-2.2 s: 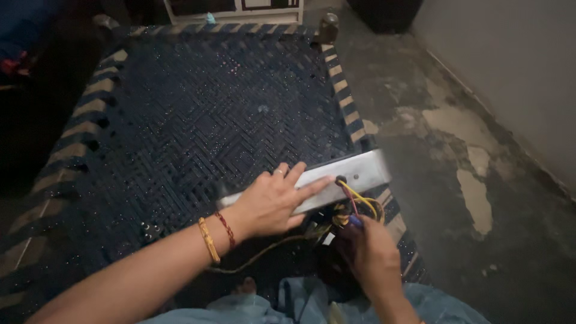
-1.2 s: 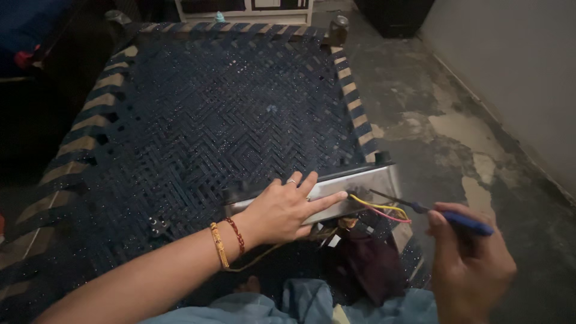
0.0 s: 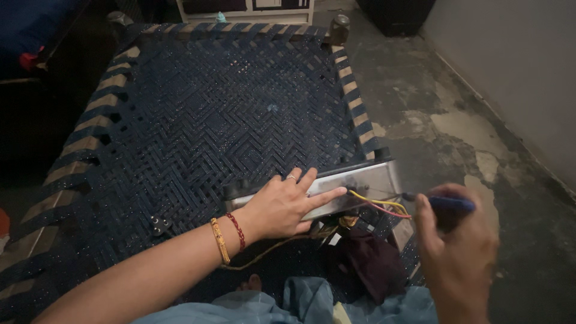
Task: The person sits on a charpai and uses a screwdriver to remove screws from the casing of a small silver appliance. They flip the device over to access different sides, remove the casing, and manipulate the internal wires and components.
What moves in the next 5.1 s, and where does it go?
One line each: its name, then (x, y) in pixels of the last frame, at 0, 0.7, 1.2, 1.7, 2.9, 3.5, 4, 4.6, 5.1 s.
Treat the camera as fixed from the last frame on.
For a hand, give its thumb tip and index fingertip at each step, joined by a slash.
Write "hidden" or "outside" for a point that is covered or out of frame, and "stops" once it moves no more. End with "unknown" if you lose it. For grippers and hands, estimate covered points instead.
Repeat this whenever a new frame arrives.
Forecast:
blue-handled screwdriver: (428, 200) (421, 195) (429, 198) (421, 200) (423, 193) (420, 208) (411, 199) (414, 203) (425, 195)
right hand: (422, 201)/(437, 194) (416, 193)/(426, 193) (425, 195)/(434, 191) (414, 203)/(420, 194) (418, 193)/(436, 185) (418, 221)/(421, 210) (425, 211)/(417, 196) (414, 218)/(413, 203) (430, 201)/(439, 182)

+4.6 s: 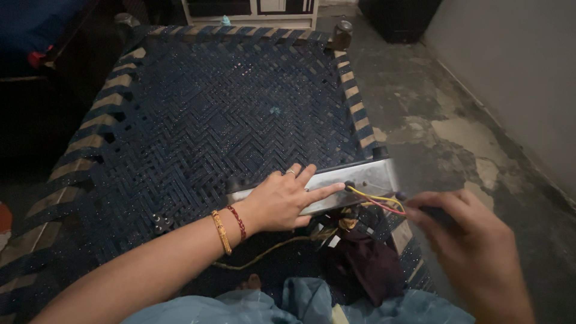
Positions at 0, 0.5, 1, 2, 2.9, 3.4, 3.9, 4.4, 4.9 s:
blue-handled screwdriver: (414, 203) (426, 196) (412, 191) (422, 191) (418, 192) (455, 220) hidden hidden hidden
right hand: (414, 219)/(413, 204) (431, 202)/(440, 183) (429, 211)/(425, 206) (428, 204)/(433, 182) (428, 201)/(428, 179) (477, 217)/(468, 204) (373, 189)/(378, 184) (362, 181)/(371, 181) (371, 179)/(368, 176)

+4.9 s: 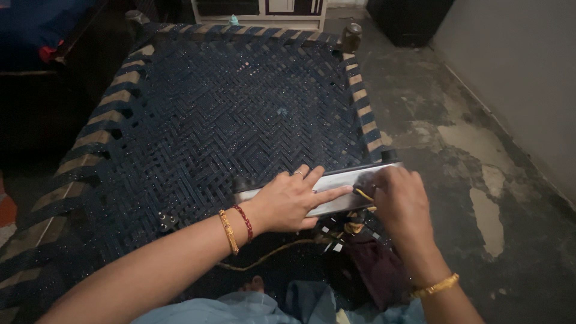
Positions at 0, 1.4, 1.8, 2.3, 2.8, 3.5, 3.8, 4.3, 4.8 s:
small silver metal appliance: (320, 192) (321, 193) (322, 190) (322, 190) (321, 191) (320, 192) (321, 195) (342, 224) (344, 206)
yellow and pink twisted power cord: (367, 197) (367, 197) (367, 197) (367, 197) (367, 197) (367, 197) (367, 197) (367, 197) (387, 241)
left hand: (319, 218)/(352, 184) (317, 220)/(352, 187) (316, 218)/(352, 184) (316, 218)/(352, 184) (319, 218)/(351, 185) (315, 219)/(349, 181) (309, 222)/(337, 167) (312, 247)/(358, 198) (360, 215)/(375, 192)
right hand: (381, 186)/(378, 182) (379, 185)/(377, 180) (372, 188)/(382, 188) (374, 190)/(382, 187) (379, 189)/(380, 178) (379, 198)/(391, 178) (378, 207)/(398, 160) (414, 268)/(420, 211) (400, 254)/(426, 206)

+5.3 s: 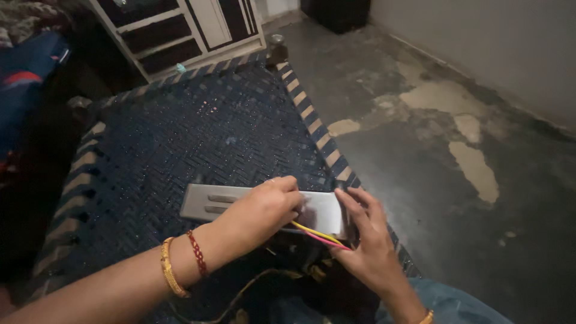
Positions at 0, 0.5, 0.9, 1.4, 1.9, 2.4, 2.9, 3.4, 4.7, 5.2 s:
yellow and pink twisted power cord: (322, 238) (326, 250) (314, 268) (304, 284) (296, 275) stops
left hand: (294, 214)/(296, 209) (300, 223)/(297, 210) (289, 237)/(297, 202) (289, 247)/(299, 190) (289, 217)/(290, 201) (292, 217)/(291, 205) (289, 218)/(294, 208) (300, 211)/(292, 205) (299, 210)/(291, 203) (292, 218)/(293, 210)
right hand: (332, 246)/(338, 189) (335, 238)/(341, 190) (317, 248)/(340, 184) stops

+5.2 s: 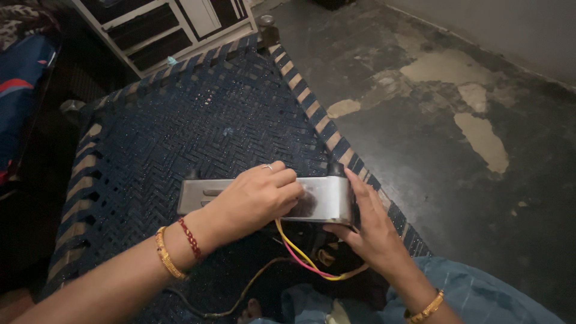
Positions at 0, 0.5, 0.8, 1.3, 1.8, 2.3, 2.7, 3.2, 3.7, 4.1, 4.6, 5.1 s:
yellow and pink twisted power cord: (305, 264) (306, 264) (306, 264) (308, 264) (306, 264) (305, 265) (307, 264) (305, 264) (302, 263) (304, 266) (298, 276) (290, 268)
left hand: (294, 205)/(294, 197) (307, 200)/(297, 192) (291, 213)/(292, 196) (301, 203)/(293, 192) (294, 207)/(295, 198) (293, 203)/(294, 193) (297, 202)/(290, 194) (294, 192)/(284, 188) (292, 204)/(290, 191) (306, 216)/(293, 165) (305, 201)/(293, 158) (303, 194)/(293, 152)
right hand: (324, 230)/(346, 167) (326, 230)/(346, 167) (324, 230)/(346, 167) (325, 229)/(347, 168) (325, 230)/(347, 167) (325, 231)/(347, 168) (323, 230)/(345, 168) (324, 231)/(346, 168) (324, 229)/(346, 168) (338, 223)/(349, 186) (321, 283)/(318, 268) (318, 291)/(314, 275)

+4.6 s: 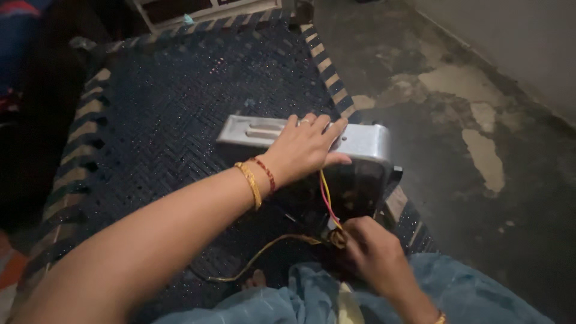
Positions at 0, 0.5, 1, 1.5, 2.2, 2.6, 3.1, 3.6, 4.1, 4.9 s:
small silver metal appliance: (306, 160) (301, 159) (299, 159) (300, 160) (298, 149) (293, 147) (292, 148) (294, 148) stops
blue-handled screwdriver: hidden hidden hidden hidden (492, 208) (435, 89) (418, 75) (410, 76) (406, 76) (406, 98)
yellow and pink twisted power cord: (335, 227) (333, 213) stops
left hand: (347, 163)/(342, 120) (345, 156)/(341, 114) (344, 156)/(341, 114) (343, 166)/(342, 120) (340, 151)/(341, 109) (333, 136)/(334, 118) (329, 132)/(330, 117) (333, 135)/(334, 119) (340, 131)/(338, 121) (339, 130)/(341, 129)
right hand: (345, 240)/(345, 226) (328, 254)/(326, 239) (328, 249)/(326, 237) (357, 260)/(359, 245) (400, 162)/(383, 153) (359, 125)/(361, 126) (345, 123)/(345, 124) (344, 124)/(347, 126) (327, 119)/(318, 110) (406, 96)/(406, 93)

